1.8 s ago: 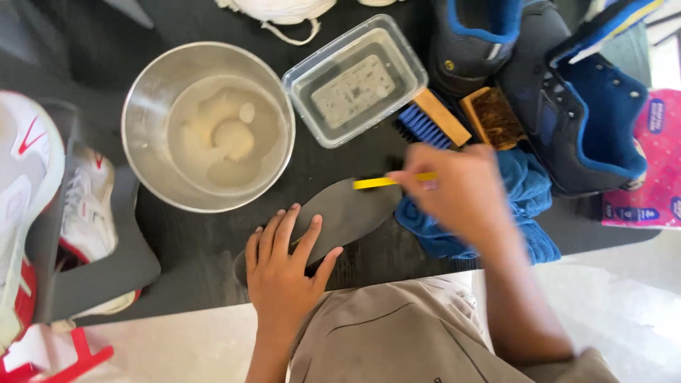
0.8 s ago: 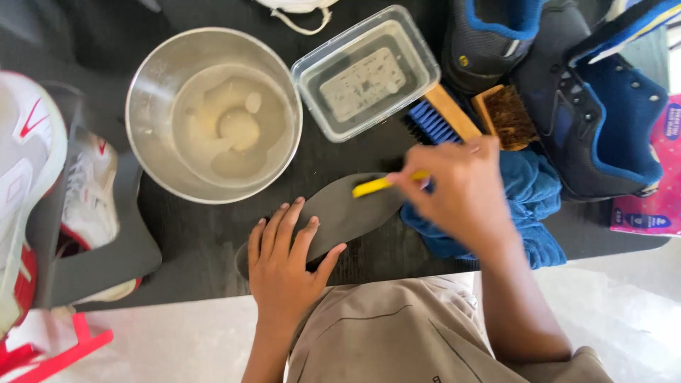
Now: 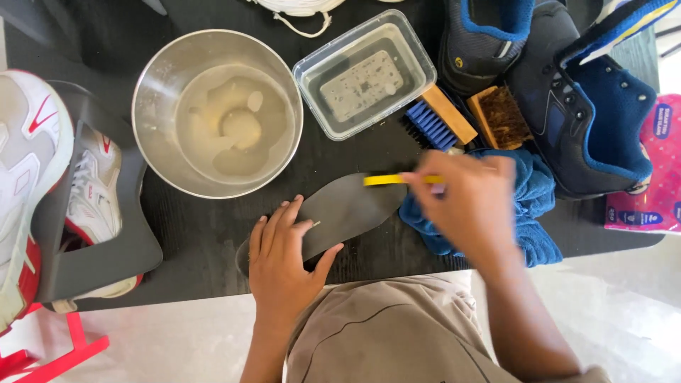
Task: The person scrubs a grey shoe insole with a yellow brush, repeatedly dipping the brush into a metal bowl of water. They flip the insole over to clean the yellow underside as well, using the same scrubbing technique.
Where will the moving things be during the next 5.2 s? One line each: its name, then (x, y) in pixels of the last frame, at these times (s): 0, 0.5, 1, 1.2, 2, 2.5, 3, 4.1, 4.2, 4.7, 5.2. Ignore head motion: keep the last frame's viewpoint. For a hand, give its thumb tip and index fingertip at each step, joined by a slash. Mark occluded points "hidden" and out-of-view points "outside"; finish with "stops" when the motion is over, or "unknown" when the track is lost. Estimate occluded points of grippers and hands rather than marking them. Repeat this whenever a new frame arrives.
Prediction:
grey insole with yellow and black underside: (323, 221) (339, 227) (331, 208) (327, 206) (327, 206) (329, 195) (337, 194) (336, 203) stops
yellow brush: (428, 179) (488, 188) (475, 193) (421, 183) (266, 133) (405, 90) (417, 88) (397, 179) (400, 179) (409, 155) (421, 174)
left hand: (338, 242)/(311, 225) (305, 251)/(300, 246) (289, 224)/(281, 207) (248, 222)/(227, 207) (265, 216)/(244, 192) (312, 232)/(311, 214) (368, 164)/(365, 141) (333, 229)/(320, 196) (332, 228)/(318, 197) (332, 230)/(317, 199) (322, 227)/(318, 201)
right hand: (403, 176)/(418, 180) (478, 176)/(488, 189) (477, 194)/(477, 187) (423, 188)/(421, 173) (257, 136)/(255, 131) (410, 95)/(409, 84) (419, 90)/(413, 78) (364, 187)/(377, 192) (369, 186)/(379, 189) (374, 157)/(395, 169) (387, 178)/(399, 184)

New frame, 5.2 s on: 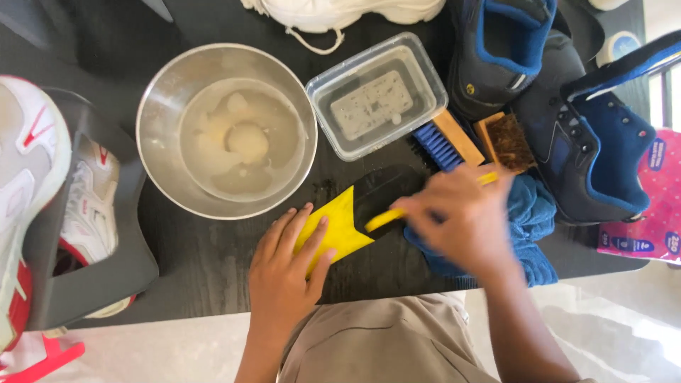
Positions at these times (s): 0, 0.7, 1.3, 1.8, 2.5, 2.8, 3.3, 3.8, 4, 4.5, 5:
yellow brush: (432, 201) (442, 201) (397, 221) (433, 215) (430, 187) (413, 180) (396, 186) (380, 189) (390, 170) (389, 176) (371, 192)
left hand: (330, 250)/(325, 222) (331, 259)/(327, 221) (326, 264)/(325, 221) (323, 254)/(324, 223) (323, 257)/(325, 222) (321, 257)/(322, 221) (321, 257)/(321, 221) (320, 257)/(321, 220) (321, 258)/(321, 222) (319, 258)/(315, 219) (319, 255)/(305, 237)
right hand: (397, 203)/(409, 209) (409, 199)/(421, 202) (365, 226)/(386, 231) (399, 218)/(423, 223) (400, 182)/(424, 189) (380, 176)/(411, 186) (361, 192)/(387, 196) (346, 199)/(370, 200) (352, 176)/(380, 178) (352, 183)/(377, 188) (329, 201)/(357, 202)

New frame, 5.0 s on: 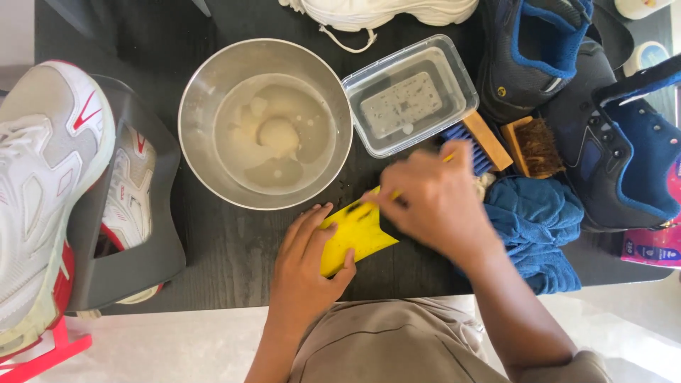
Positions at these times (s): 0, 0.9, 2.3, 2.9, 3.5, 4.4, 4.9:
grey insole with yellow and black underside: (365, 221) (367, 221) (363, 222) (362, 217) (366, 210) (382, 210) (366, 216)
yellow brush: (404, 188) (428, 191) (419, 214) (319, 141) (447, 98) (489, 121) (480, 166)
left hand: (348, 249)/(335, 231) (350, 252)/(333, 238) (334, 254)/(322, 241) (325, 240)/(301, 211) (339, 249)/(348, 239) (409, 221)/(399, 190) (387, 229)/(372, 203)
right hand: (361, 195)/(389, 198) (394, 194)/(416, 199) (438, 210)/(438, 196) (321, 142)/(317, 140) (478, 100)/(463, 95) (505, 104)/(492, 110) (484, 130)/(498, 160)

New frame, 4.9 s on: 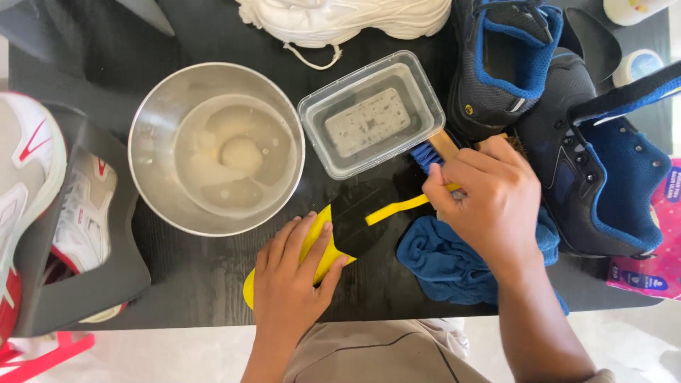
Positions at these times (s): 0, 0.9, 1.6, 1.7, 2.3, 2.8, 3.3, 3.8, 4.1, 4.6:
yellow brush: (432, 197) (410, 219) (409, 215) (424, 187) (415, 184) (404, 215) (398, 215) (419, 190) (416, 186) (397, 209)
left hand: (343, 256)/(329, 229) (331, 259)/(326, 232) (335, 264)/(325, 232) (334, 264)/(324, 233) (335, 265)/(324, 231) (323, 256)/(325, 228) (326, 252)/(327, 229) stops
right hand: (436, 160)/(451, 192) (406, 191)/(428, 222) (405, 182)/(426, 212) (418, 160)/(434, 192) (401, 157)/(421, 187) (389, 185)/(419, 211) (384, 185)/(415, 215) (400, 166)/(423, 192) (398, 166)/(420, 186) (386, 183)/(414, 210)

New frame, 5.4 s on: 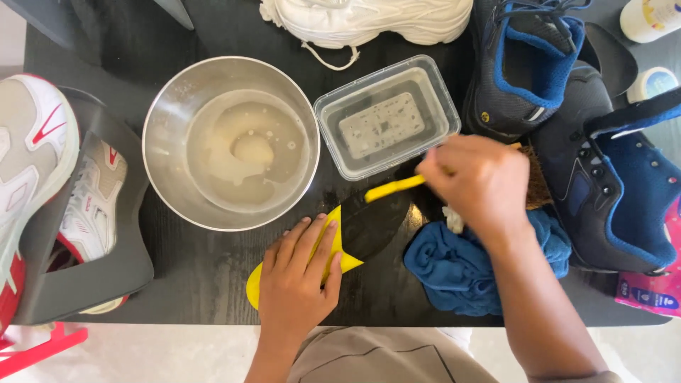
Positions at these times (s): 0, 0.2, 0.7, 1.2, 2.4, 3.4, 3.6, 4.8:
yellow brush: (434, 176) (399, 204) (441, 189) (438, 202) (410, 227) (452, 190) (448, 207) (430, 212)
left hand: (335, 252)/(334, 226) (336, 254)/(333, 224) (337, 253)/(331, 225) (340, 253)/(333, 227) (356, 267)/(336, 228) (357, 268)/(354, 225) (361, 267)/(355, 224) (363, 265)/(347, 220)
right hand: (438, 146)/(459, 182) (391, 173)/(414, 206) (434, 162)/(451, 191) (429, 177)/(451, 208) (391, 198)/(418, 222) (460, 168)/(465, 193) (442, 175)/(467, 211) (427, 182)/(448, 216)

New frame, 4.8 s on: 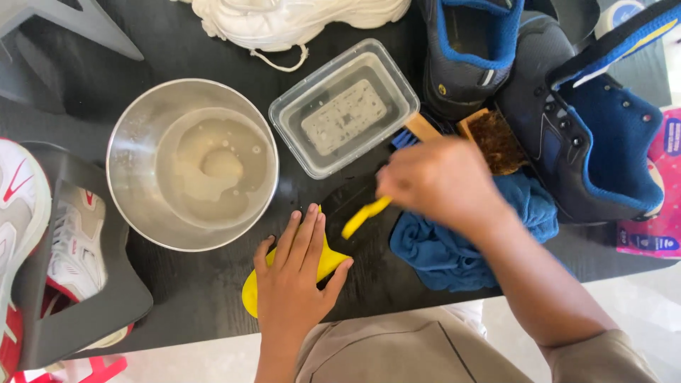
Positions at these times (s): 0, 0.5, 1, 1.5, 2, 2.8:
yellow brush: (398, 194) (419, 182) (386, 213) (417, 160) (397, 179) (427, 178)
right hand: (390, 165)/(416, 195) (409, 158)/(439, 185) (367, 188)/(397, 208) (415, 129)/(438, 166) (387, 151)/(413, 179) (432, 150)/(453, 179)

